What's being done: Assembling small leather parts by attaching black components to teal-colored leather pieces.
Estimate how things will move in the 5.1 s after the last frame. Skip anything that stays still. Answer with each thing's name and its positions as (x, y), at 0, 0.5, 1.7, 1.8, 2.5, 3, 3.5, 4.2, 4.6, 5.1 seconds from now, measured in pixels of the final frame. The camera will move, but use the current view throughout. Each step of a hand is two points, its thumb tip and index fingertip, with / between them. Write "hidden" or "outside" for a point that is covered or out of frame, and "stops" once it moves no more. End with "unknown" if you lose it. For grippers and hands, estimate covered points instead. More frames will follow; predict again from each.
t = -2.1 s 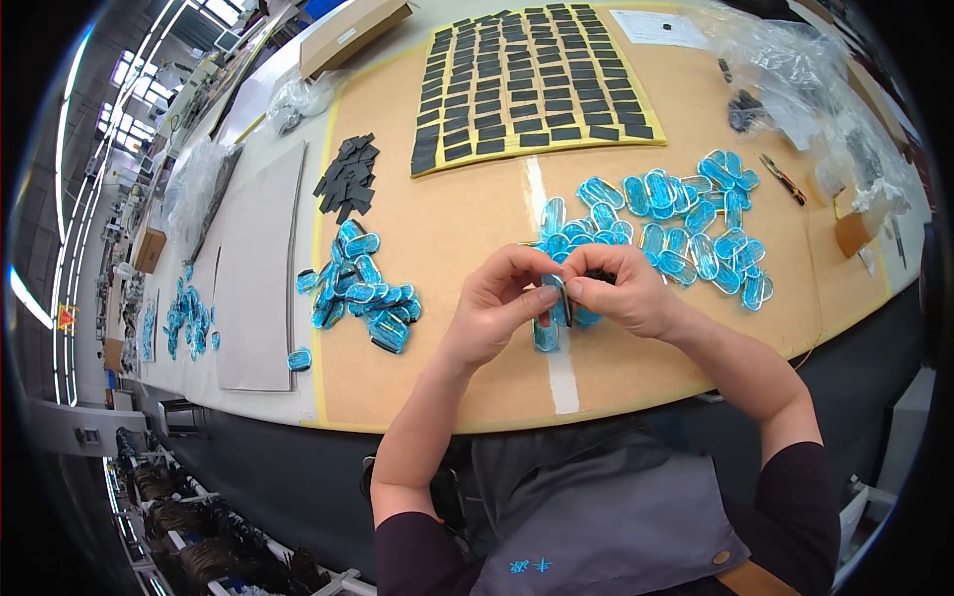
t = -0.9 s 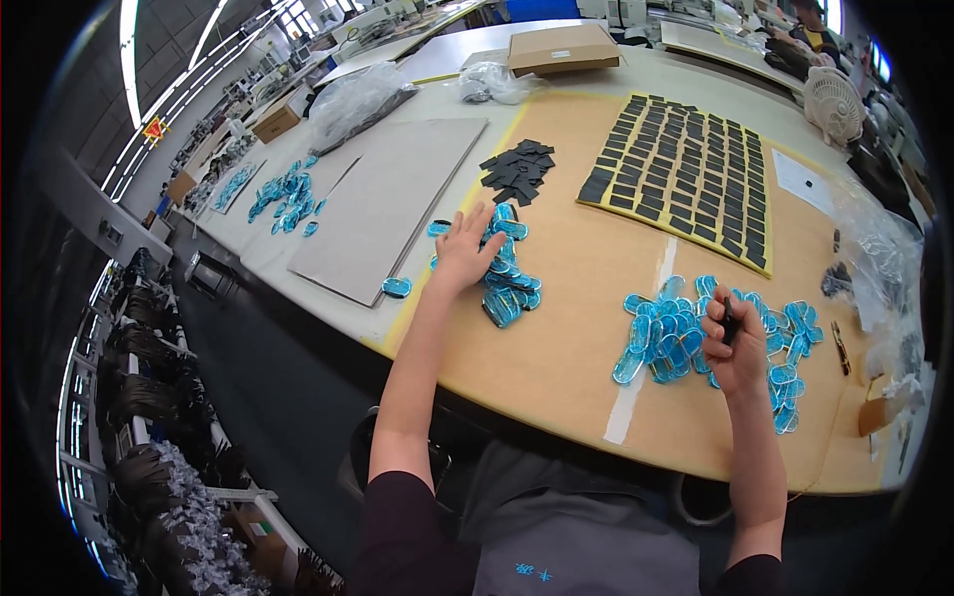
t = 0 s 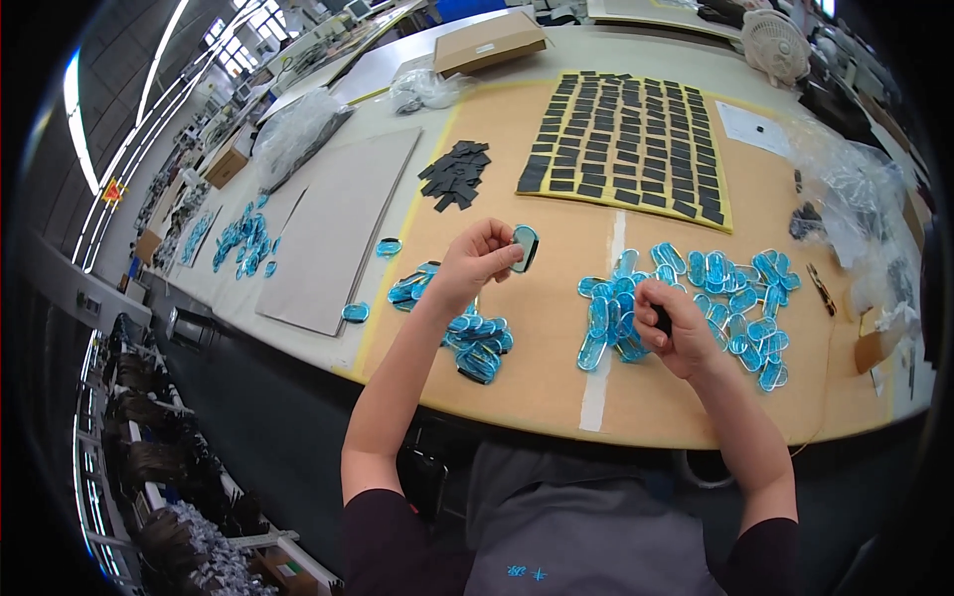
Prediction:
bunch of black strips: (662, 319) (667, 300) (649, 328) (648, 330) (658, 318) (659, 321) (651, 309) (651, 338) (651, 341) (678, 297)
teal oval buckle: (523, 249) (625, 291) (619, 325) (619, 328) (621, 322) (627, 328) (619, 327) (622, 338) (626, 344) hidden
left hand: (522, 254)/(519, 249) (619, 292)/(629, 267) (619, 316)/(614, 321) (620, 319)/(615, 320) (626, 342)/(619, 320) (622, 321)/(620, 324) (613, 317)/(616, 312) (617, 347)/(623, 306) (618, 333)/(622, 319) (482, 247)/(481, 228)
right hand: (655, 282)/(645, 300) (642, 294)/(634, 300) (633, 319)/(643, 319) (632, 320)/(642, 320) (634, 320)/(639, 318) (638, 323)/(644, 321) (626, 306)/(627, 315) (641, 311)/(642, 324) (637, 312)/(636, 326) (677, 269)/(669, 276)

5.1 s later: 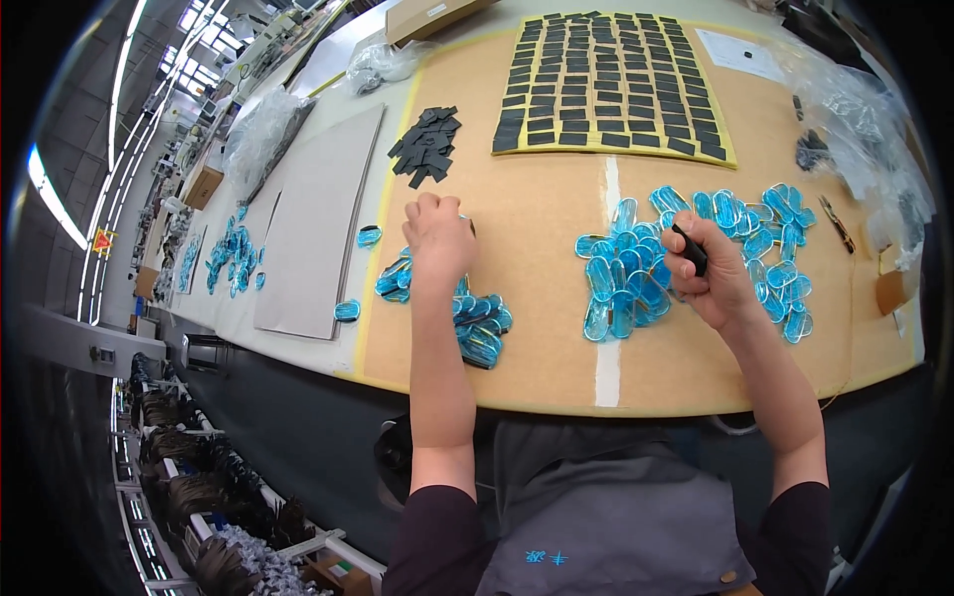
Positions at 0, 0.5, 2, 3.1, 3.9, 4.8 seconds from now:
bunch of black strips: (692, 250) (677, 274) (668, 292) (685, 298) (728, 222) (696, 264)
teal oval buckle: hidden (470, 234) (605, 300) (625, 295) hidden hidden
teal oval buckle: hidden hidden (566, 166) (566, 166) (566, 166) (618, 198)
left hand: (468, 218)/(463, 198) (462, 234)/(474, 224) (637, 313)/(626, 284) (629, 295)/(621, 291) (652, 328)/(658, 311) (614, 193)/(616, 167)
right hand: (688, 218)/(680, 228) (668, 250)/(658, 249) (635, 291)/(638, 302) (662, 241)/(666, 265) (723, 178)/(723, 196) (681, 209)/(667, 216)

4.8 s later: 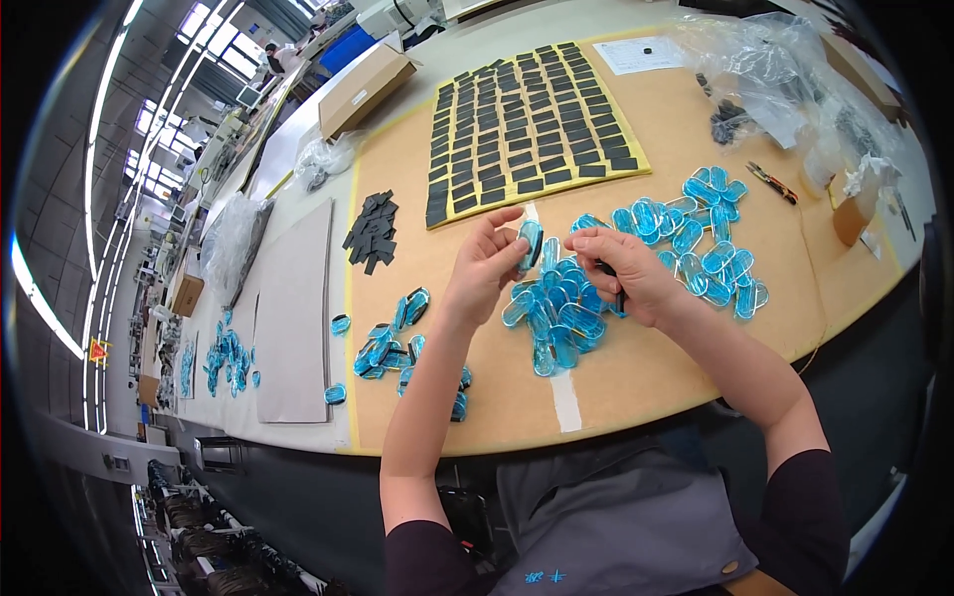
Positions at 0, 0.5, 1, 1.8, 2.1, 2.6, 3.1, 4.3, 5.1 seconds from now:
bunch of black strips: (613, 283) (601, 287) (598, 297) (618, 258) (610, 265) (597, 319) (583, 301) (598, 337) (589, 333)
teal oval buckle: (529, 244) (545, 281) (552, 301) hidden hidden hidden hidden hidden hidden
teal oval buckle: hidden hidden hidden hidden hidden (441, 288) (543, 294) (554, 315) (561, 334)
left hand: (525, 241)/(524, 215) (544, 276)/(545, 247) (554, 297)/(552, 274) (549, 297)/(546, 274) (405, 307)/(391, 291) (448, 286)/(435, 264) (547, 304)/(541, 275) (551, 319)/(550, 296) (562, 315)/(559, 310)
right hand: (583, 238)/(574, 248) (563, 270)/(560, 271) (564, 286)/(561, 295) (600, 228)/(589, 231) (590, 230)/(578, 243) (557, 287)/(549, 295) (554, 314)/(558, 313) (564, 307)/(567, 327) (576, 310)/(582, 326)

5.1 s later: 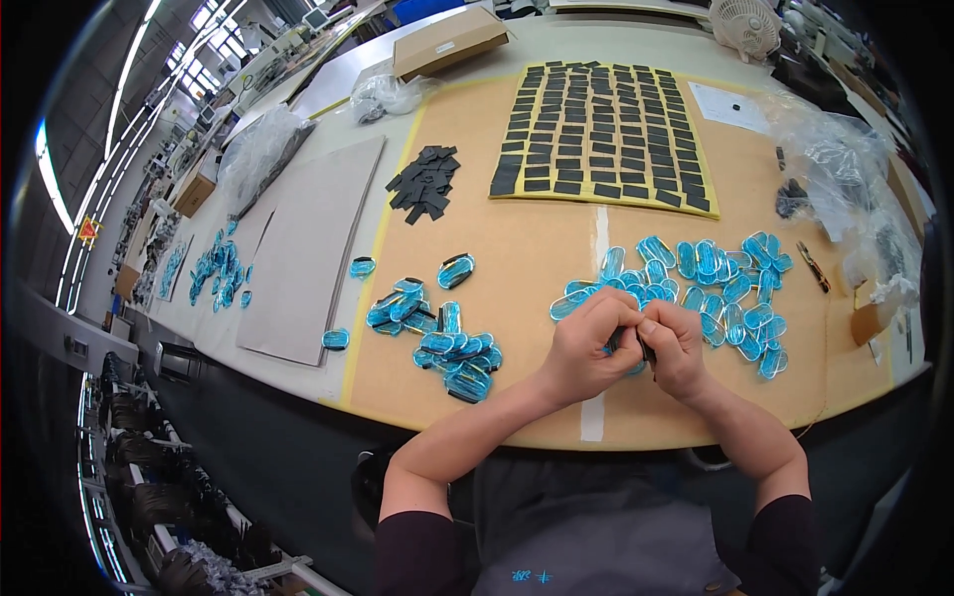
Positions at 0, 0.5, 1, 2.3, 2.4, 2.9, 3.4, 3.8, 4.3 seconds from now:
bunch of black strips: (647, 350) (655, 341) (666, 323) (656, 297) (658, 295) (647, 315) (664, 336) (652, 328) (649, 344)
teal oval buckle: (623, 343) (634, 334) (649, 350) hidden hidden hidden hidden hidden hidden
teal oval buckle: (455, 270) (455, 270) (455, 270) (589, 291) (602, 296) (609, 308) (631, 324) (612, 338) (626, 337)
left hand: (631, 325)/(633, 319) (633, 332)/(634, 321) (636, 339)/(641, 327) (577, 267)/(597, 274) (595, 273)/(614, 280) (603, 293)/(607, 294) (570, 276)/(566, 275) (626, 357)/(637, 316) (627, 344)/(631, 315)
right hand: (643, 324)/(642, 341) (653, 317)/(656, 339) (654, 284)/(651, 310) (631, 288)/(623, 290) (633, 290)/(628, 293) (619, 314)/(618, 316) (649, 308)/(649, 310) (623, 332)/(625, 329) (635, 321)/(634, 327)

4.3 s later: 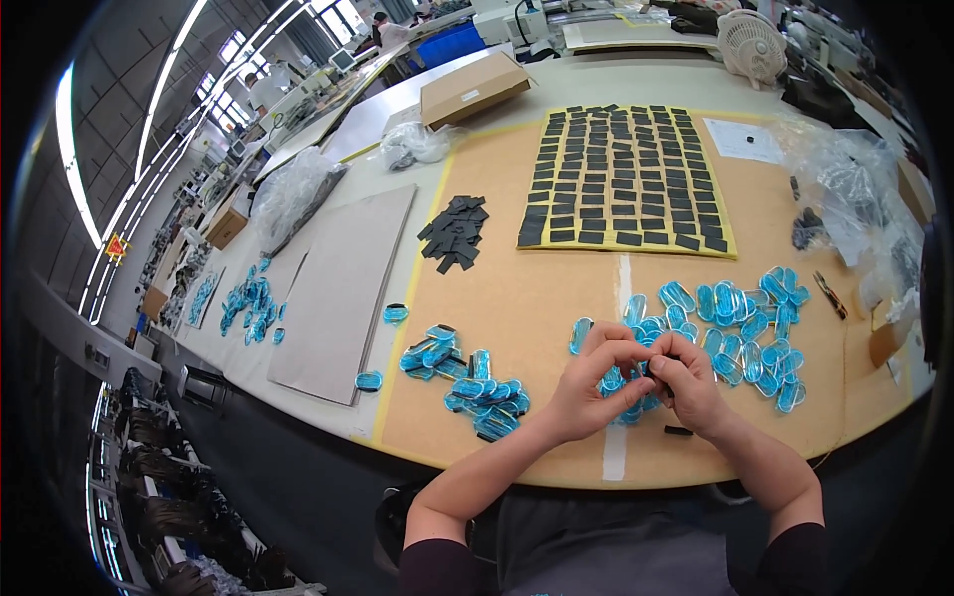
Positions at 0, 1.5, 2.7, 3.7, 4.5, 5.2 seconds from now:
bunch of black strips: (665, 384) (671, 355) (715, 312) (798, 328) hidden hidden
teal oval buckle: hidden hidden hidden (465, 383) (581, 376) (608, 353)
left hand: (645, 385)/(648, 358) (627, 363)/(624, 349) (659, 417)/(668, 396) (466, 397)/(474, 375) (566, 362)/(587, 357) (610, 348)/(626, 322)
right hand: (651, 363)/(650, 369) (647, 355)/(639, 360) (715, 288)/(707, 299) (832, 284)/(803, 314) (851, 450)/(852, 444) (623, 352)/(616, 360)

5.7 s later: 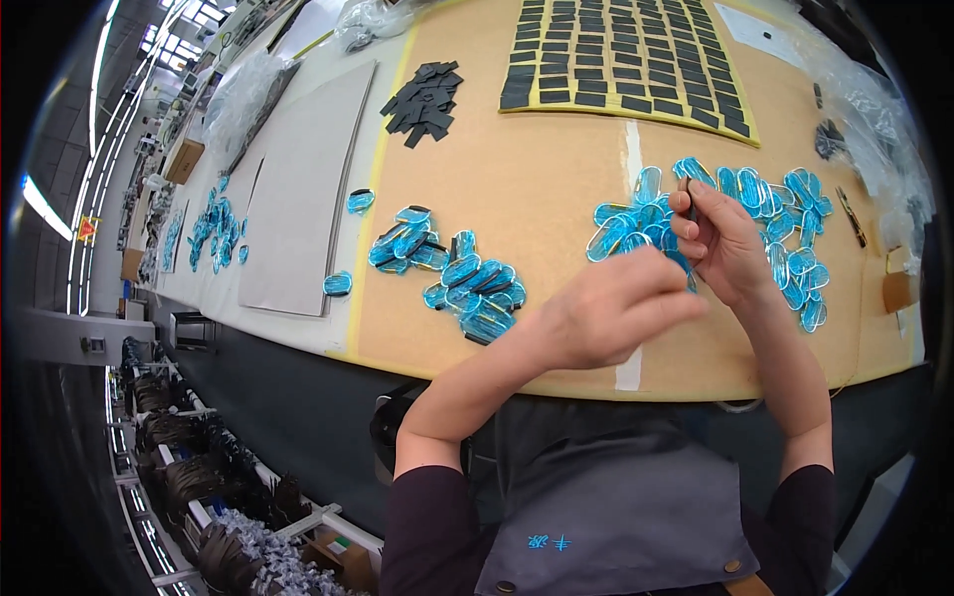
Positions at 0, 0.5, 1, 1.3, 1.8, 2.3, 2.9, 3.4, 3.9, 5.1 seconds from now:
teal oval buckle: (594, 215) (564, 197) stops
teal oval buckle: hidden (465, 266) (608, 255) (632, 281) (638, 265) (665, 312) (587, 226) (587, 226) (587, 226) hidden
teal oval buckle: hidden hidden hidden hidden hidden hidden hidden (490, 275) (520, 244) (645, 233)
small bunch of black strips: (690, 201) (675, 225) (667, 261) (686, 268) (649, 260) (673, 271) (712, 205) (683, 276) (651, 290) (697, 238)
left hand: (662, 308)/(696, 301) (458, 271)/(468, 257) (609, 262)/(600, 237) (627, 279)/(622, 258) (626, 291)/(643, 286) (650, 338)/(669, 343) (563, 205)/(555, 198) (509, 291)/(498, 265) (514, 261)/(503, 260) (656, 256)/(654, 212)
right hand: (699, 178)/(686, 189) (678, 220)/(660, 213) (633, 267)/(625, 260) (657, 274)/(645, 286) (652, 246)/(646, 263) (674, 246)/(663, 261) (716, 181)/(702, 195) (663, 250)/(648, 257) (621, 299)/(614, 305) (667, 240)/(657, 236)

